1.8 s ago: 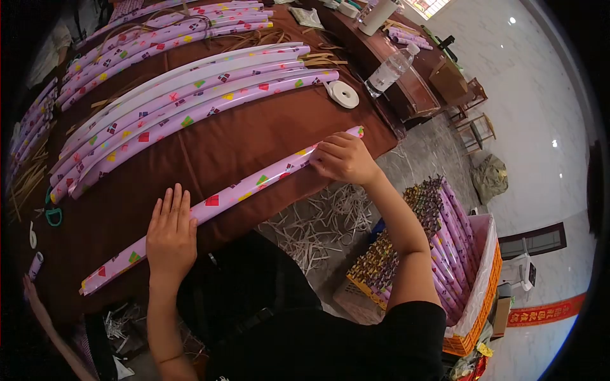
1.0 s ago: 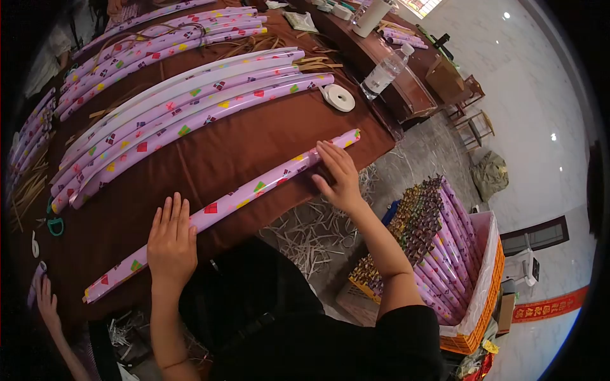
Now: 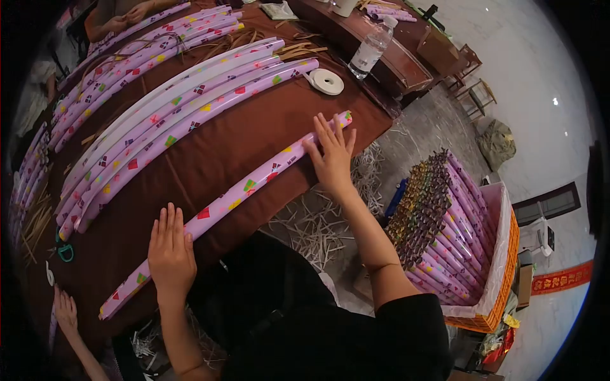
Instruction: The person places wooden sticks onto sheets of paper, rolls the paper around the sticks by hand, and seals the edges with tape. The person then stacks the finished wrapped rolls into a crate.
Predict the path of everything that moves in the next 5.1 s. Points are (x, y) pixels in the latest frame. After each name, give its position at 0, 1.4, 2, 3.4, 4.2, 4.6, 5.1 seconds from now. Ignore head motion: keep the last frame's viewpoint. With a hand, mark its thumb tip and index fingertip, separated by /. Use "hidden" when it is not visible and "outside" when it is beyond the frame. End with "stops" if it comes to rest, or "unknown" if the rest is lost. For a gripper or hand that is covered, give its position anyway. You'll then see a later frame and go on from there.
right hand: (308, 142)/(319, 117) (318, 154)/(311, 143) (313, 156)/(311, 145) (304, 164)/(298, 134) (329, 144)/(349, 116) (308, 147)/(333, 115) (311, 144)/(331, 115)

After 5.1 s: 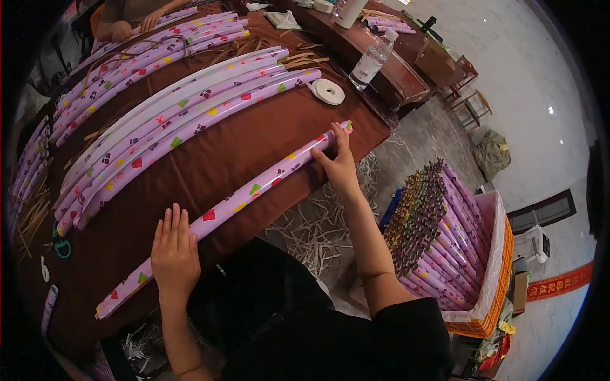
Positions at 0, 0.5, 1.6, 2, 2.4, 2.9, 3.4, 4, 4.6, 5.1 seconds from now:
purple patterned paper roll: (234, 203) (231, 205) (199, 228) (194, 231) stops
left hand: (189, 234)/(181, 211) (189, 234)/(181, 212) (194, 233)/(178, 210) (230, 255)/(217, 233) (181, 259)/(168, 241) (178, 254)/(166, 238) stops
right hand: (313, 152)/(333, 124) (318, 149)/(329, 126) (227, 199)/(230, 166) (229, 194)/(230, 167) (227, 196)/(227, 169) (212, 227)/(201, 222) (211, 224)/(197, 223) (208, 226)/(198, 224) (214, 221)/(205, 218) (225, 215)/(213, 210)

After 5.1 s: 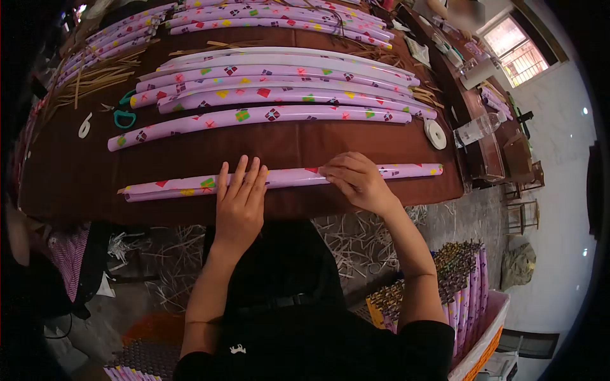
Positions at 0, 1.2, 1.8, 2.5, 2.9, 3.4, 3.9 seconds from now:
purple patterned paper roll: (289, 177) (291, 177) (293, 177) (299, 177) (319, 178) (313, 178) (298, 179)
left hand: (262, 187)/(263, 168) (267, 178)/(254, 155) (266, 179)/(254, 159) stops
right hand: (329, 182)/(324, 172) (267, 234)/(276, 172) (310, 208)/(342, 165) (425, 176)/(442, 162) (417, 165)/(439, 154) (410, 173)/(425, 149) (367, 171)/(370, 150)

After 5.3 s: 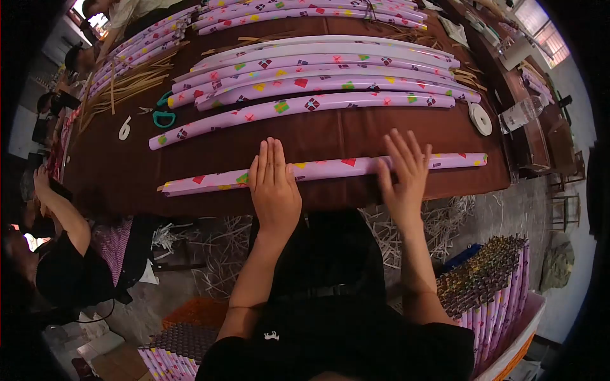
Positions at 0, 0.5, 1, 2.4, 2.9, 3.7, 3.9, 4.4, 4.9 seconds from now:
purple patterned paper roll: (330, 170) (327, 170) (336, 171) (363, 186) (375, 183) (378, 180) (378, 181) (376, 181) (373, 183)
left hand: (289, 166)/(278, 143) (206, 165)/(198, 152) (185, 198)/(175, 186) (231, 216)/(212, 202) (230, 208)/(204, 195) (226, 206)/(204, 191) (226, 206)/(204, 191) (225, 207)/(203, 192) (196, 211)/(178, 199)
right hand: (378, 162)/(384, 138) (330, 163)/(331, 147) (366, 163)/(366, 146) (263, 209)/(258, 193) (252, 232)/(242, 203) (376, 204)/(396, 172) (341, 194)/(359, 161) (346, 193)/(361, 156) (326, 223)/(335, 180)

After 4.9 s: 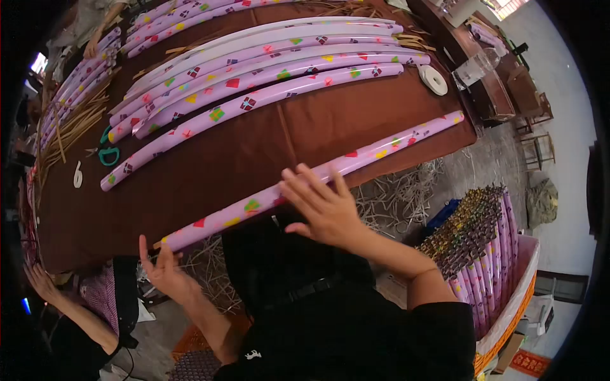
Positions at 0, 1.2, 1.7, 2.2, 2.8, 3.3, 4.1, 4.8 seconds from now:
purple patterned paper roll: (329, 171) (260, 150) (252, 154) (265, 150) (275, 146) (226, 165) (224, 179) (228, 185)
purple patterned paper roll: (247, 103) (244, 109) (243, 114) (249, 113) (252, 111) (243, 124) (243, 131) (247, 126)
left hand: (160, 244)/(141, 236) (123, 211)/(106, 199) (119, 194)/(111, 185) (114, 194)/(112, 180) (117, 193)/(111, 181) (125, 194)/(117, 183) (123, 216)/(110, 200) (127, 226)/(108, 211)
right hand: (290, 224)/(287, 178) (336, 93)/(325, 78) (341, 99)/(330, 79) (269, 127)/(267, 87) (317, 97)/(314, 76) (351, 100)/(342, 93) (365, 122)/(355, 106) (357, 119)/(350, 105)

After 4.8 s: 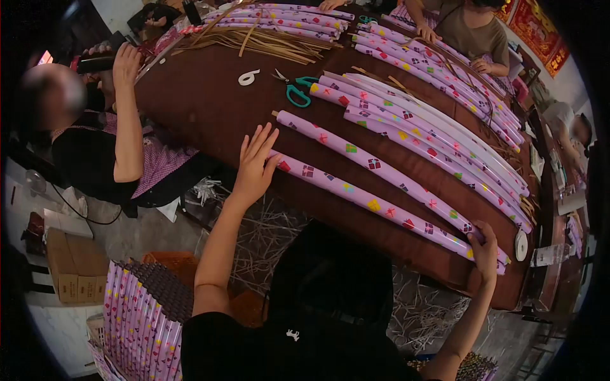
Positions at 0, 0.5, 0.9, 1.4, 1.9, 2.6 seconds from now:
purple patterned paper roll: (383, 209) (382, 210) (381, 213) (379, 212) (353, 232) (281, 160)
purple patterned paper roll: (396, 179) (390, 186) (385, 195) (384, 198) (365, 223) (300, 141)
left hand: (279, 156)/(276, 131) (277, 157)/(275, 133) (277, 158)/(277, 138) (259, 124)/(272, 121) (287, 128)/(291, 133) (341, 192)/(321, 140)
right hand: (471, 236)/(474, 225) (475, 242)/(472, 235) (468, 255)/(468, 243) (460, 276)/(472, 242) (426, 333)/(440, 305) (388, 315)/(403, 280)

